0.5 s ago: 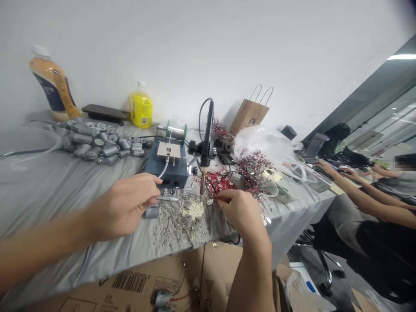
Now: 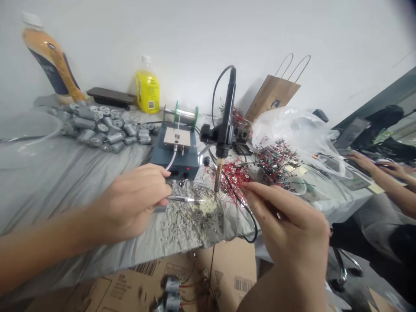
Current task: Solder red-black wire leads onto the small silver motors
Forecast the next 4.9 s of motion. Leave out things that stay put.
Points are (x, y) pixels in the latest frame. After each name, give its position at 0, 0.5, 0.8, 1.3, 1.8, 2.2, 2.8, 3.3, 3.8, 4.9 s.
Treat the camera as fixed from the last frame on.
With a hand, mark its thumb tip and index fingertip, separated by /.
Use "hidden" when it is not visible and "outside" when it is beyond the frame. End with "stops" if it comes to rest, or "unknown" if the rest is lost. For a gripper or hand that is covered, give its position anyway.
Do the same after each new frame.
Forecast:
silver solder feed pen with white tube: (177, 198) (182, 199) (181, 199) (181, 199) (182, 199) (182, 199) (182, 198) (183, 198) (183, 198) (189, 197)
red wire lead: (242, 186) (259, 183) (260, 184) (260, 184) (258, 183) (257, 183) (257, 184) (255, 183) (253, 183) (273, 195)
left hand: (160, 190)/(167, 205) (165, 192)/(170, 204) (165, 191)/(170, 203) (169, 190)/(170, 204) (163, 187)/(170, 204) (164, 188)/(168, 205) (168, 187)/(170, 205) (168, 188)/(171, 207) (167, 189)/(172, 207) (163, 190)/(173, 205)
right hand: (248, 192)/(241, 192) (259, 189)/(260, 188) (259, 189)/(261, 188) (256, 188)/(261, 188) (256, 188)/(259, 188) (256, 188)/(257, 187) (255, 189)/(256, 187) (253, 188)/(256, 187) (252, 188)/(251, 187) (274, 201)/(273, 201)

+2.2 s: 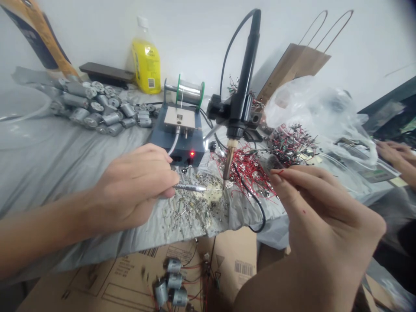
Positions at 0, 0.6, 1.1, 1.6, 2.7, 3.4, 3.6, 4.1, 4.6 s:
red wire lead: (275, 172) (274, 172) (272, 172) (269, 172) (297, 186) outside outside outside outside
left hand: (164, 175)/(169, 193) (168, 174)/(171, 193) (168, 175)/(172, 196) (167, 176)/(174, 196) (163, 176)/(175, 194) (178, 186)/(173, 189) stops
right hand: (272, 178)/(274, 176) (271, 178)/(273, 176) (269, 177)/(273, 176) (267, 177)/(267, 176) (297, 193)/(296, 193) unknown

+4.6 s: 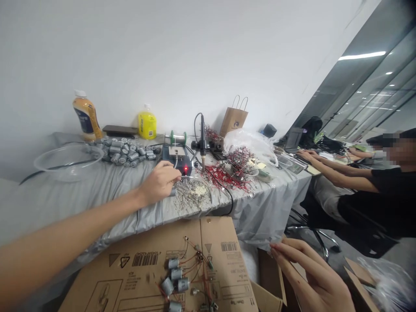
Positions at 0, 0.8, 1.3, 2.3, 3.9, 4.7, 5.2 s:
red wire lead: (271, 245) (277, 251) (278, 251) (275, 250) hidden hidden (266, 250)
left hand: (183, 178)/(179, 183) (181, 180)/(178, 179) (180, 179)/(175, 177) (178, 175)/(176, 178) (175, 173)/(175, 179) stops
right hand: (277, 254)/(271, 252) (286, 263)/(277, 253) (286, 262)/(277, 253) (281, 266)/(274, 254) unknown

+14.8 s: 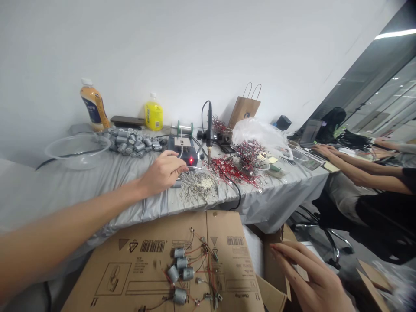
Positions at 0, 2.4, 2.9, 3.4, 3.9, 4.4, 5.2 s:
silver solder feed pen with white tube: (188, 168) (177, 154) stops
red wire lead: (270, 246) hidden hidden (232, 174) (224, 175) (223, 169) (217, 170)
small silver motor: (177, 184) (177, 184) (178, 184) (197, 178) (200, 176) (199, 173) (202, 171)
left hand: (188, 167)/(186, 171) (174, 179)/(176, 183) (175, 186)/(179, 183) (197, 180)/(199, 176) (200, 175)/(201, 174) (201, 175)/(200, 171) (204, 176)/(202, 169)

